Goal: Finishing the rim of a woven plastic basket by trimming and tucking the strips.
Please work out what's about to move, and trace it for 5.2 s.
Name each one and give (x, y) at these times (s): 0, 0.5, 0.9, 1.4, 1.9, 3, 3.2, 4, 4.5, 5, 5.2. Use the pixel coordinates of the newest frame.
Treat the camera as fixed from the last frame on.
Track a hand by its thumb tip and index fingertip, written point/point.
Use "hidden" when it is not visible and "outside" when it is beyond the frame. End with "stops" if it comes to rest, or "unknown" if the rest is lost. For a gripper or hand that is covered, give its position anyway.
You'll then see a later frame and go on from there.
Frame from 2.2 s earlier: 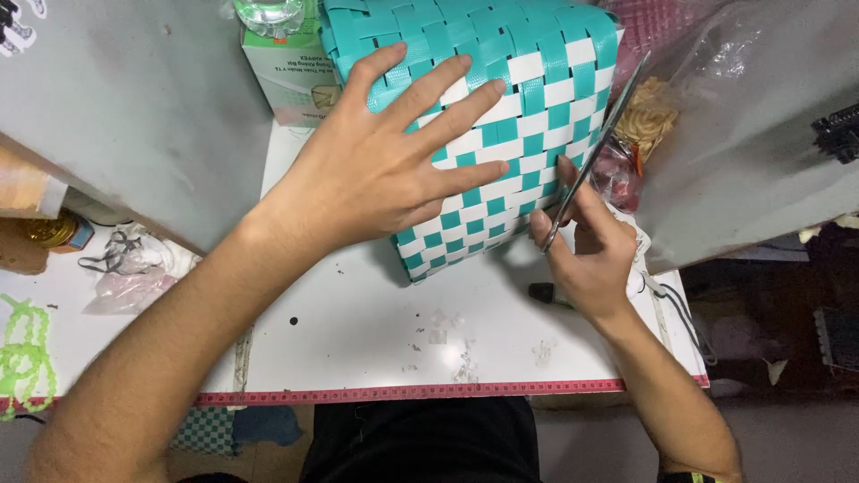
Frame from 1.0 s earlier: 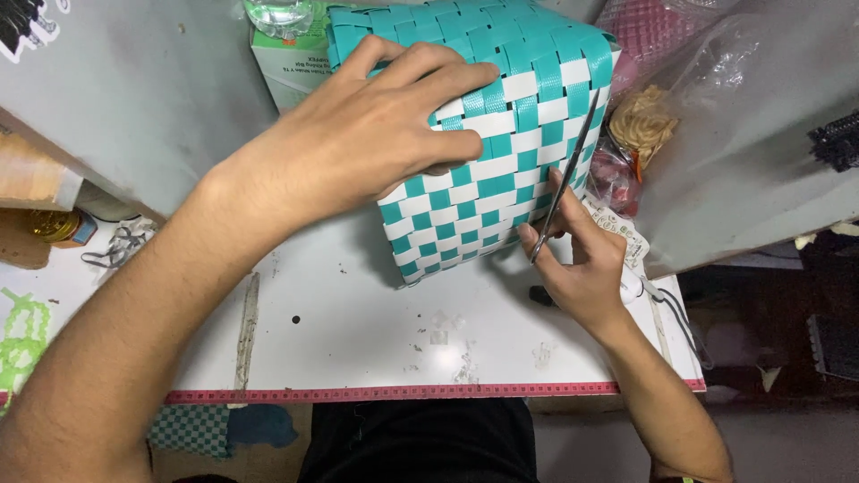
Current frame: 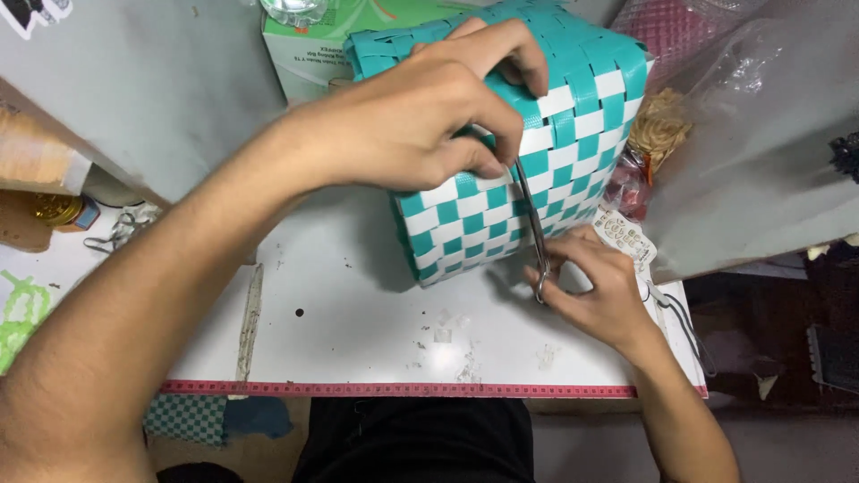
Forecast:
teal and white woven basket: (507, 141) (521, 154) (523, 160) (516, 161) (515, 162) (530, 147) (529, 155) (510, 160) (507, 171) (512, 169) (511, 162)
metal scissors: (532, 221) (537, 265) (542, 261) (545, 261) (514, 252) (521, 246) (520, 248) (605, 211) (601, 202) (597, 191) (570, 186)
left hand: (500, 159)/(481, 180) (530, 179)/(512, 190) (536, 190)/(528, 207) (540, 189)/(537, 200) (562, 97)/(554, 98) (494, 101)/(586, 91) (531, 61)/(585, 82) (563, 108)/(561, 96) (545, 105)/(535, 80) (581, 102)/(581, 91) (576, 54)/(573, 66)
right hand: (526, 275)/(538, 251) (535, 330)/(554, 308) (538, 308)/(574, 308) (547, 318)/(572, 312) (531, 308)/(530, 287) (515, 298)/(523, 284) (513, 300)/(519, 283) (604, 287)/(625, 273) (609, 270)/(662, 260) (601, 266)/(600, 242) (584, 257)/(585, 233)

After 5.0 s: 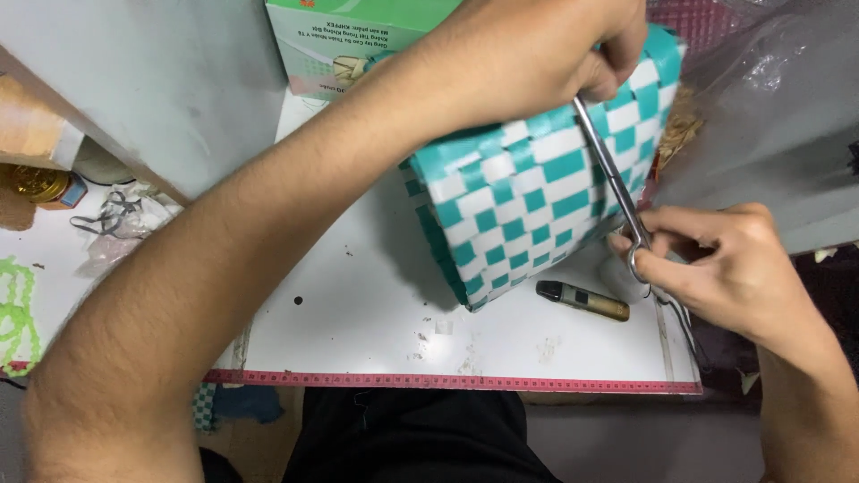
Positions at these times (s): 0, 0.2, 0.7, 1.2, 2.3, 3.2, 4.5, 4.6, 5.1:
teal and white woven basket: (534, 158) (533, 151) (516, 136) (503, 136) (522, 115) (481, 111) (473, 112) (472, 112) (487, 113)
metal scissors: (617, 185) (589, 178) (631, 142) (618, 146) (594, 190) (579, 207) (546, 239) (542, 243) (504, 249)
left hand: (613, 89)/(614, 78) (612, 38)/(606, 50) (449, 306)/(447, 307) (449, 310)/(445, 323) (516, 63)/(543, 29) (422, 18)/outside (426, 20)/outside (430, 21)/outside (472, 50)/(489, 16)
right hand: (619, 262)/(617, 237) (600, 252)/(602, 228) (594, 211)/(607, 235) (575, 217)/(580, 237) (558, 221)/(559, 221) (556, 220)/(583, 210) (572, 262)/(600, 225) (560, 262)/(593, 226) (527, 276)/(550, 234)

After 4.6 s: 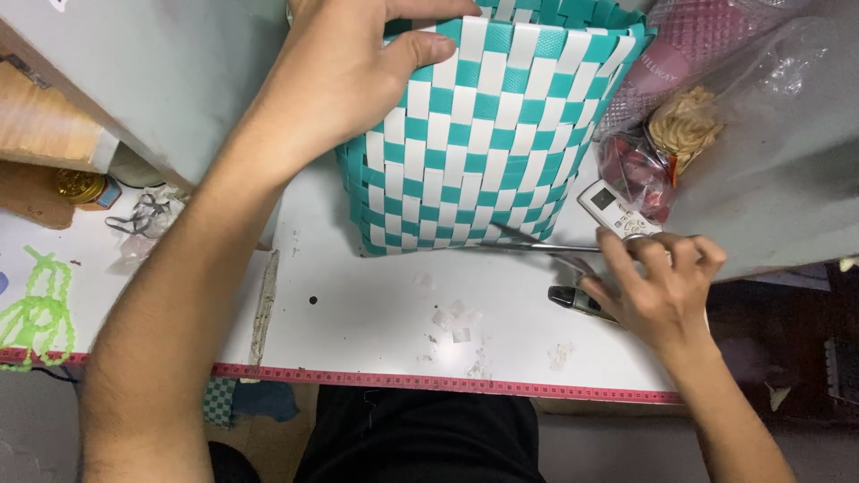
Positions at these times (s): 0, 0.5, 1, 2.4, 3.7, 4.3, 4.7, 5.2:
teal and white woven basket: (481, 121) (494, 122) (495, 119) (506, 117) (507, 122) (520, 129) (512, 129) (516, 123)
metal scissors: (553, 250) (514, 255) (550, 247) (515, 238) (490, 259) (498, 268) (569, 254) (533, 239)
left hand: (439, 35)/(463, 5) (479, 62)/(496, 30) (488, 70)/(509, 50) (498, 81)/(522, 61) (509, 90)/(497, 95) (530, 104)/(520, 109) (470, 147)/(489, 138) (439, 229)/(434, 230)
right hand: (571, 269)/(605, 233) (536, 282)/(560, 241) (570, 274)/(593, 229) (554, 250)/(555, 227) (521, 288)/(531, 259) (518, 294)/(532, 262) (532, 255)/(580, 201) (524, 252)/(572, 198)

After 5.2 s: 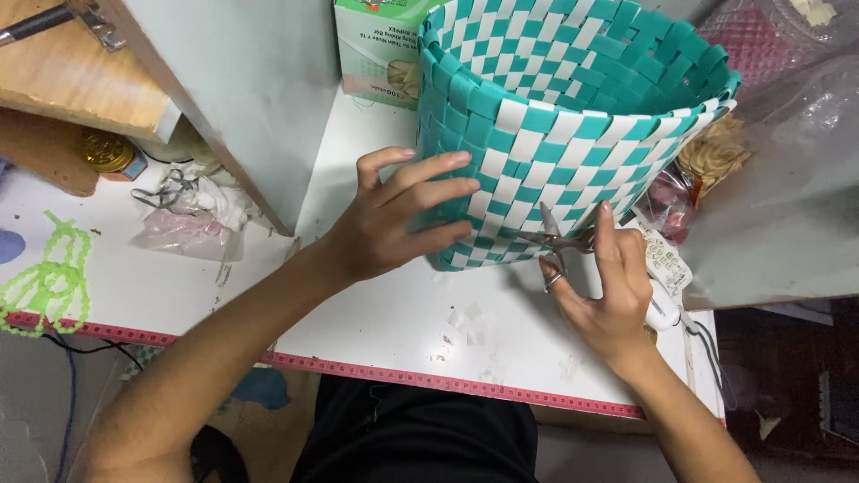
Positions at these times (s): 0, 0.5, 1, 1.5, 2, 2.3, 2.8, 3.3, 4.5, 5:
metal scissors: (561, 244) (535, 258) (535, 259) (534, 305) (532, 313) (523, 309) (513, 292) (507, 290) (506, 295) (501, 275)
left hand: (474, 225)/(470, 226) (458, 239)/(452, 238) (463, 236)/(459, 231) (456, 220)/(441, 232) (453, 213)/(456, 228) (450, 231)/(450, 235) (440, 230)/(435, 237) (437, 232)/(430, 237) (446, 180)/(444, 177) (435, 180)/(434, 189)
right hand: (549, 256)/(606, 207) (552, 275)/(589, 226) (556, 278)/(586, 232) (548, 355)/(553, 333) (541, 364)/(535, 357) (541, 364)/(540, 362) (527, 337)/(519, 335) (519, 336)/(519, 336) (522, 345)/(516, 344) (515, 330)/(505, 327)

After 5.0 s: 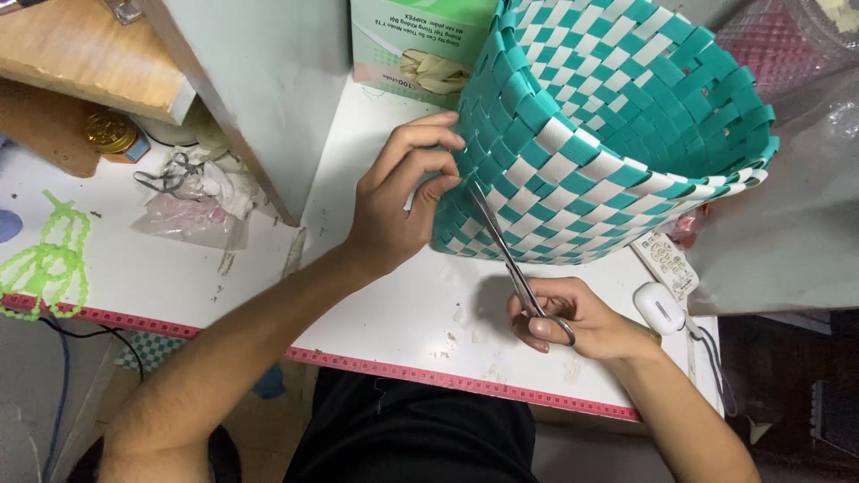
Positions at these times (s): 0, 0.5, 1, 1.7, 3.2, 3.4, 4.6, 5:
metal scissors: (515, 271) (508, 259) (498, 287) (501, 267) (518, 265) (515, 261) (507, 253) (506, 255)
left hand: (457, 171)/(455, 180) (454, 173)/(452, 184) (465, 181)/(464, 165) (464, 159)/(462, 169) (468, 165)/(470, 169) (466, 167)/(468, 170) (463, 168)/(466, 180) (461, 170)/(464, 182)
right hand: (529, 327)/(518, 324) (514, 314)/(497, 312) (505, 334)/(509, 343) (506, 323)/(492, 322) (526, 320)/(507, 318) (522, 316)/(500, 314) (509, 304)/(496, 303) (503, 307)/(497, 311)

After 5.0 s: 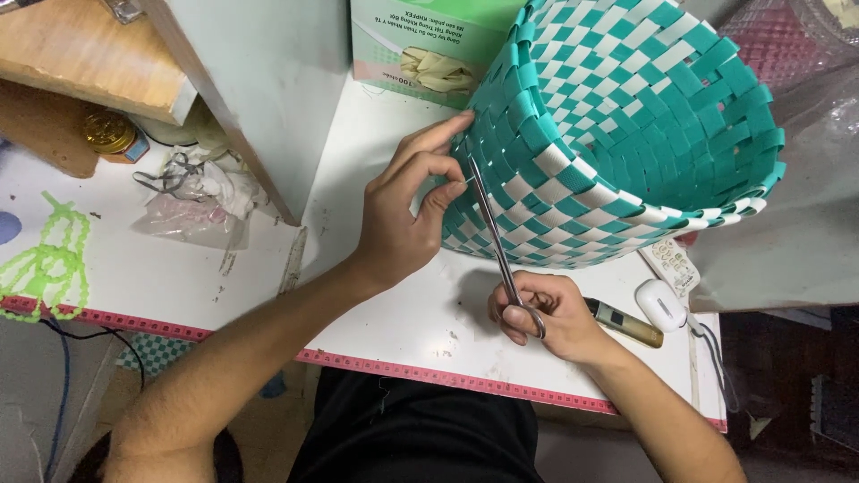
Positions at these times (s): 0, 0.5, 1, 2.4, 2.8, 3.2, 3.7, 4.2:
teal and white woven basket: (615, 134) (622, 137) (626, 138) (634, 129) stops
metal scissors: (503, 258) (508, 258) (511, 256) (558, 260) (527, 275) (521, 275) (521, 265) (514, 263)
left hand: (458, 174)/(461, 185) (464, 185)/(464, 197) (467, 193)/(469, 210) (470, 211)/(471, 192) (467, 195)/(472, 201) (459, 191)/(463, 206) (459, 193)/(459, 208) (464, 197)/(460, 213)
right hand: (501, 311)/(495, 314) (514, 313)/(502, 316) (522, 312)/(507, 307) (564, 319)/(545, 319) (539, 315)/(532, 330) (523, 316)/(530, 332) (525, 305)/(525, 323) (519, 296)/(519, 314)

